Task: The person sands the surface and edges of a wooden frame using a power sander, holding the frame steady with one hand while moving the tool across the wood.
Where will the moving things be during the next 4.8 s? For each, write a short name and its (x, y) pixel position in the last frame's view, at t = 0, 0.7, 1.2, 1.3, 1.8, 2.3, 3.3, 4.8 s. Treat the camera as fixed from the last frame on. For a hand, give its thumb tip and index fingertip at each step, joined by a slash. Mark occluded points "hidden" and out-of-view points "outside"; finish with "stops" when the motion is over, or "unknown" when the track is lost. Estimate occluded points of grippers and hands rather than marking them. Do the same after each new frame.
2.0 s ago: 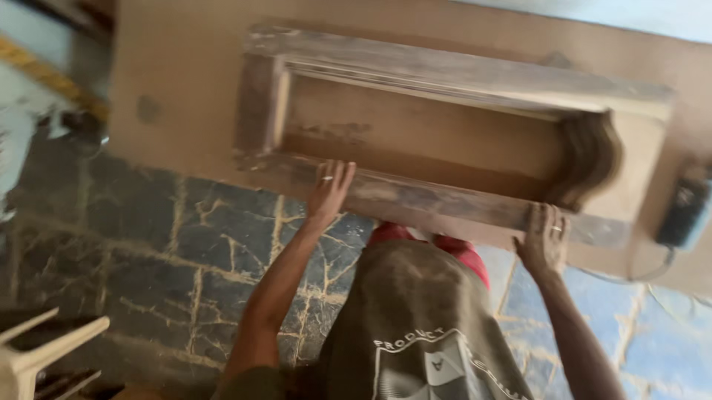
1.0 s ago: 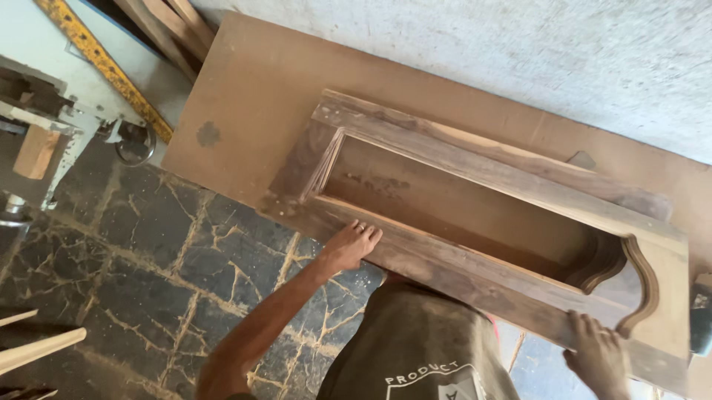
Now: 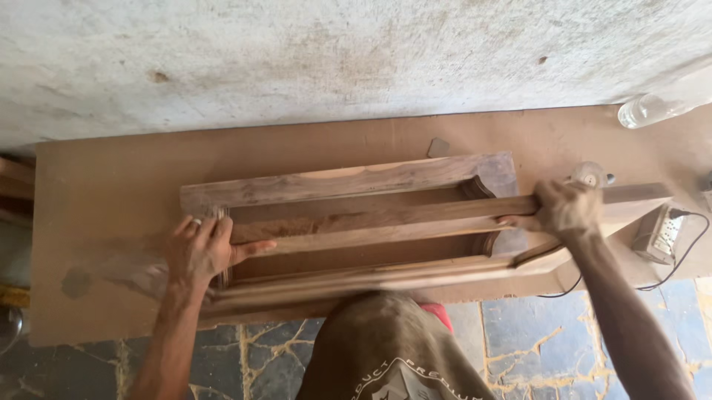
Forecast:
wooden frame with arched opening: (389, 244) (360, 223) (353, 228) (348, 233) (351, 235) (377, 224) stops
power sander with red disc: (586, 181) (586, 181) (586, 181) (586, 181) (586, 181) (586, 181) (597, 214) (463, 260)
left hand: (268, 250)/(218, 236) (319, 247)/(300, 204) (309, 307)/(297, 269) (308, 304)/(296, 266) (313, 305)/(296, 270) (371, 314)/(330, 303) (511, 279)/(492, 268) (439, 337)/(424, 289)
right hand: (504, 219)/(547, 210) (435, 246)/(447, 216) (441, 284)/(443, 249) (451, 300)/(443, 253) (449, 288)/(447, 253) (493, 276)/(491, 254) (582, 222)/(579, 220) (494, 279)/(473, 259)

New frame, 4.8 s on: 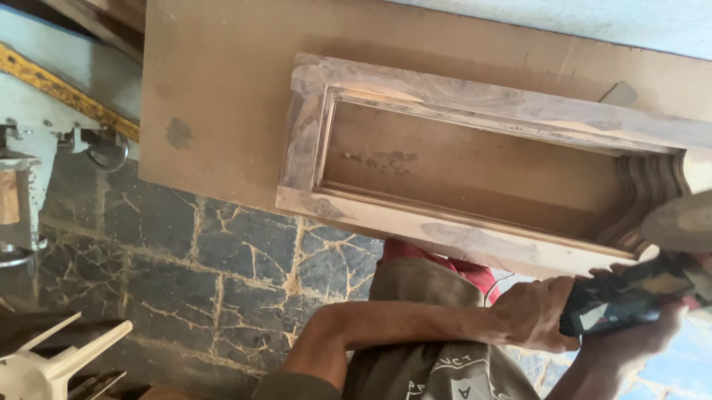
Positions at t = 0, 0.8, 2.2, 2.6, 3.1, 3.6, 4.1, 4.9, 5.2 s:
power sander with red disc: (662, 278) (465, 186) (538, 205) (580, 209) (580, 195) (621, 204) (633, 207) (538, 183) (546, 171)
left hand: (574, 341)/(569, 281) (477, 269)/(471, 238) (536, 282)/(533, 254) (602, 287)/(591, 261) (629, 270)/(616, 252) (661, 284)/(636, 264) (661, 288)/(642, 261) (591, 266)/(561, 227) (565, 259)/(533, 214)
right hand: (678, 308)/(643, 266) (444, 213)/(458, 194) (518, 217)/(543, 206) (589, 224)/(613, 215) (617, 215)/(632, 192) (653, 224)/(670, 212) (647, 230)/(665, 224) (565, 215)/(578, 194) (544, 213)/(540, 194)

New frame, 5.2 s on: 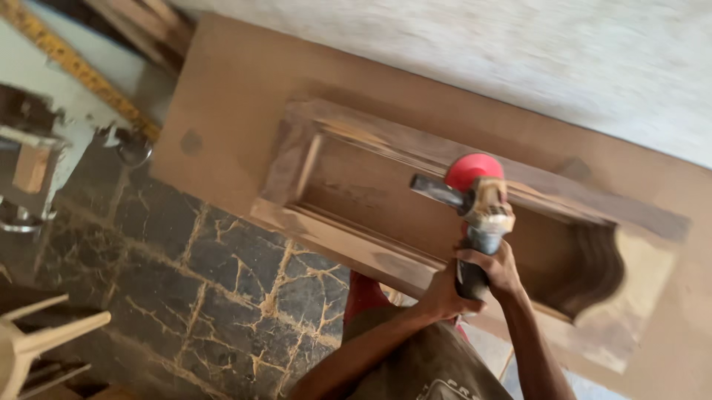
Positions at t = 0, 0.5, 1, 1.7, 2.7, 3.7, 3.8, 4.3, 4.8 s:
power sander with red disc: (486, 222) (340, 165) (309, 124) (313, 117) (343, 127) (285, 181) (284, 186) (293, 164) (301, 143)
left hand: (484, 304)/(467, 260) (257, 167)/(242, 152) (275, 128)/(271, 118) (285, 122)/(286, 111) (310, 129)/(315, 110) (252, 188)/(257, 174) (252, 188)/(253, 175) (264, 163)/(264, 148) (266, 152)/(269, 138)
right hand: (466, 255)/(468, 239) (328, 191)/(343, 182) (317, 131)/(329, 147) (310, 117)/(323, 129) (347, 130)/(348, 148) (285, 183)/(300, 189) (287, 188)/(302, 190) (304, 167)/(311, 177) (308, 143)/(317, 165)

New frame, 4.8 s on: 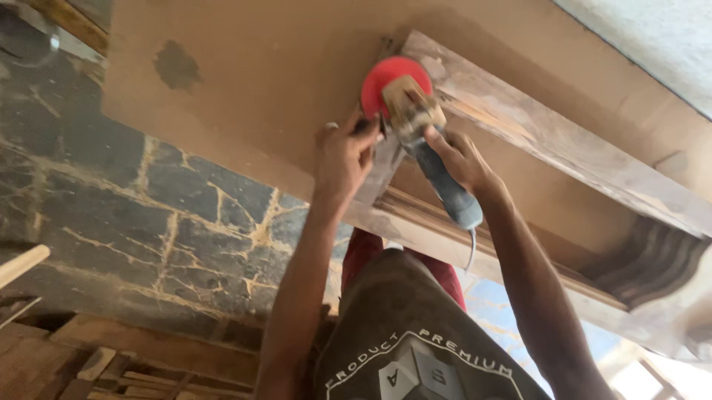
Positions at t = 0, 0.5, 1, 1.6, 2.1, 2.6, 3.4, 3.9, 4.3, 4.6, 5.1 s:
power sander with red disc: (421, 131) (443, 112) (377, 220) (436, 165) (455, 128) (425, 176) (424, 181) (444, 131) (439, 125) (426, 138) (403, 153)
left hand: (370, 144)/(378, 122) (394, 144)/(401, 115) (353, 246)/(339, 238) (420, 209)/(403, 197) (434, 181)/(419, 168) (412, 222)/(395, 215) (409, 232)/(396, 224) (436, 149)/(420, 140) (429, 167)/(410, 149) (415, 177)/(402, 168) (394, 197)/(381, 191)
right hand: (430, 132)/(420, 150) (462, 113)/(449, 127) (382, 227)/(387, 208) (445, 170)/(451, 147) (470, 125)/(478, 108) (444, 181)/(458, 153) (448, 186)/(461, 161) (457, 135)/(455, 129) (447, 131)/(454, 119) (435, 144)/(445, 128) (417, 161)/(422, 127)

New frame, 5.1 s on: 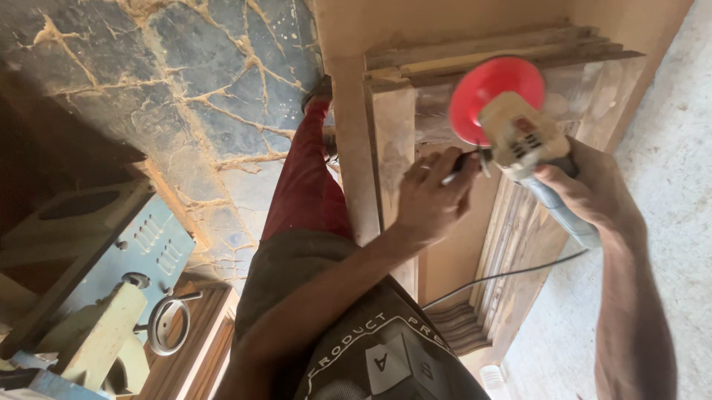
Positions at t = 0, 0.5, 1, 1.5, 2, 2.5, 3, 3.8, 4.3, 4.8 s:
power sander with red disc: (530, 149) (545, 163) (470, 180) (474, 176) (542, 132) (534, 157) (536, 168) (592, 184) (585, 173) (586, 149)
left hand: (469, 173)/(473, 156) (490, 174)/(522, 143) (442, 149)/(477, 141) (455, 155)/(480, 146) (541, 87)/(572, 82) (528, 123)/(557, 111) (537, 137)/(560, 125) (591, 156)/(621, 147) (596, 160)/(622, 152) (590, 120)/(611, 113)
right hand: (536, 170)/(538, 141) (579, 184)/(522, 171) (482, 193)/(439, 176) (472, 188)/(447, 174) (546, 145)/(492, 139) (541, 170)/(506, 149) (534, 179)/(496, 169) (586, 191)/(546, 192) (570, 191)/(541, 195) (574, 163)/(550, 149)

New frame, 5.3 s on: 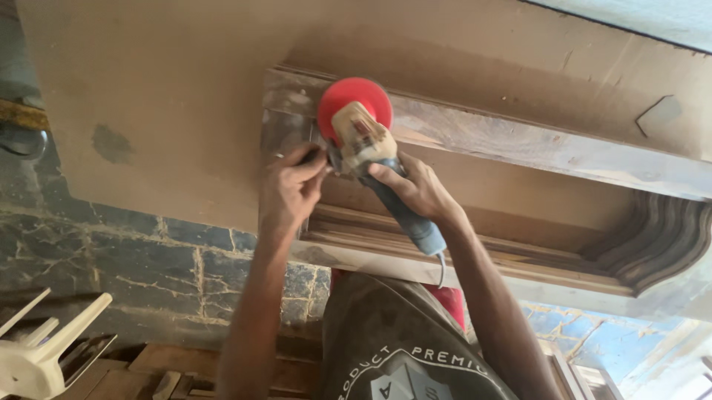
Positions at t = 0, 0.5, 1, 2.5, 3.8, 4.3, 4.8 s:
power sander with red disc: (372, 159) (500, 194) (376, 159) (411, 181) (321, 147) (409, 163) (369, 148)
left hand: (329, 167)/(331, 153) (458, 186)/(478, 172) (337, 125)/(362, 122) (369, 188)/(369, 173) (270, 141)/(274, 127) (362, 146)/(377, 135) (327, 119)/(346, 111)
right hand: (374, 170)/(377, 158) (513, 200)/(480, 199) (380, 174)/(353, 172) (415, 195)/(418, 184) (321, 157)/(325, 153) (413, 176)/(392, 184) (373, 162)/(349, 165)

